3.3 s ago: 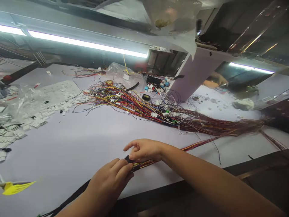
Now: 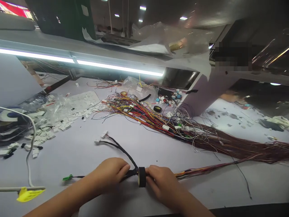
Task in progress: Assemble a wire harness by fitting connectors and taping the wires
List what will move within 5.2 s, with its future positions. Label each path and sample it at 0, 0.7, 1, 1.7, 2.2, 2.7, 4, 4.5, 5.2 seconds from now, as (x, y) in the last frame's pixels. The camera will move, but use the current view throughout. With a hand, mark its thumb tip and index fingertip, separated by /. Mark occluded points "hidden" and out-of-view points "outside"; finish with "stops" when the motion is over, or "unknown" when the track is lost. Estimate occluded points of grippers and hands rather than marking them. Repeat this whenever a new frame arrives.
black tape roll: (142, 177) (142, 184) (141, 176) (144, 195) (148, 211) (142, 174) (135, 187) (136, 181) (134, 192)
black-taped wire harness with connectors: (149, 174) (148, 174) (148, 176) (151, 179) (156, 190) (154, 187) (150, 186) (151, 183) (147, 176)
left hand: (131, 164)/(127, 174) (137, 172)/(142, 169) (143, 171)/(141, 177) (142, 180)/(147, 184) (135, 195)/(144, 194) (141, 189)/(142, 193) (137, 196)/(140, 189) (133, 189)/(132, 190) (132, 185)/(133, 177)
right hand: (147, 179)/(140, 176) (147, 179)/(142, 175) (148, 180)/(146, 180) (147, 186)/(143, 179) (157, 201)/(140, 193) (140, 175)/(134, 170) (132, 176)/(123, 175) (128, 178)/(127, 172) (145, 204)/(141, 211)

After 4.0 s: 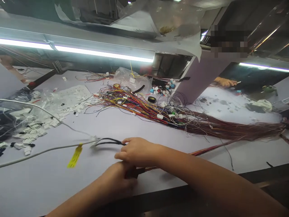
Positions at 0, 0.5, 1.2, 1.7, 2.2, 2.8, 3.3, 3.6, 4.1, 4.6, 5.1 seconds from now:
black tape roll: (131, 172) (131, 167) (130, 176) (131, 160) (136, 177) (136, 184) (139, 157) (137, 160) (131, 166) (124, 169) (137, 167)
black-taped wire harness with connectors: (144, 170) (146, 167) (141, 161) (144, 165) (142, 162) (148, 171) (146, 166) (146, 167) (146, 165) (146, 170) (146, 173)
left hand: (133, 179)/(136, 173) (129, 174)/(129, 175) (128, 170)/(129, 164) (125, 170)/(123, 176) (128, 168)/(128, 163) (135, 174)/(141, 170) (136, 161)/(133, 163) (138, 160)/(132, 161) (131, 173)/(131, 170) (130, 173)/(121, 178) (138, 163)/(137, 155)
right hand: (127, 163)/(119, 163) (124, 165)/(122, 160) (140, 185)/(137, 191) (123, 154)/(121, 150) (143, 181)/(144, 190) (142, 181)/(135, 172) (143, 154)/(136, 153) (139, 161)/(139, 154) (139, 167)/(132, 161) (131, 156)/(131, 160) (137, 165)/(131, 163)

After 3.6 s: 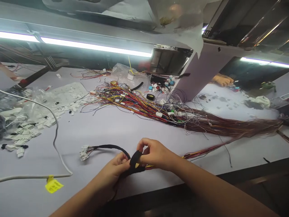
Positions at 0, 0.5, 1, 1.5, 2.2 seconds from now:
black tape roll: (136, 160) (129, 167) (123, 170) (136, 167) (137, 168)
black-taped wire harness with connectors: (144, 168) (145, 165) (145, 169) (145, 173) (148, 176)
left hand: (136, 160)/(130, 161) (130, 174)/(130, 170) (128, 173)/(119, 179) (136, 163)/(135, 154) (131, 186)/(131, 176)
right hand: (138, 161)/(138, 154) (137, 167)/(130, 161) (130, 156)/(129, 160) (136, 165)/(130, 163) (138, 168)/(137, 158)

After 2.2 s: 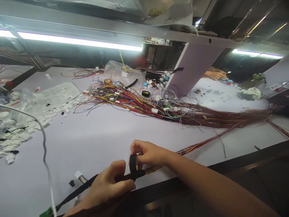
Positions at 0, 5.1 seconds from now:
right hand: (134, 165)/(133, 155) (169, 91)/(169, 89)

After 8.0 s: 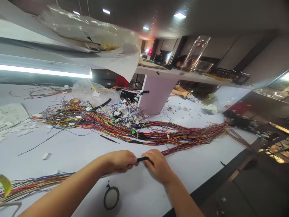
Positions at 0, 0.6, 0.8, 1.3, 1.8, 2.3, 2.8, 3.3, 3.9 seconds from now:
multicolored loose wire bundle: (133, 161) (135, 161) (137, 157) (138, 160) (138, 157) (140, 161) (139, 157) (140, 162) (142, 162)
strip of black tape: (143, 159) (145, 158) (147, 156) (145, 154) (143, 161) (145, 151) (148, 160) (153, 155) (164, 157)
left hand: (138, 163)/(136, 168) (136, 166)/(138, 168) (141, 158)/(138, 164) (135, 169)/(140, 168) (143, 156)/(138, 163) (136, 167)/(142, 162) (143, 156)/(143, 163) (141, 165)/(142, 168) (143, 165)/(139, 171)
right hand: (143, 162)/(141, 157) (148, 143)/(145, 147) (156, 155)/(152, 157) (143, 148)/(142, 150) (146, 169)/(144, 166) (148, 136)/(146, 137) (151, 163)/(146, 169) (156, 140)/(150, 134) (164, 154)/(161, 152)

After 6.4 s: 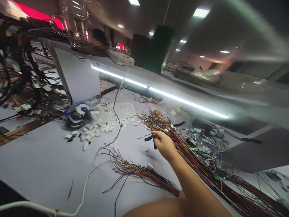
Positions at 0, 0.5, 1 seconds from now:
multicolored loose wire bundle: hidden (195, 197) outside
strip of black tape: (150, 139) outside outside
right hand: (155, 138)/(149, 134) outside outside

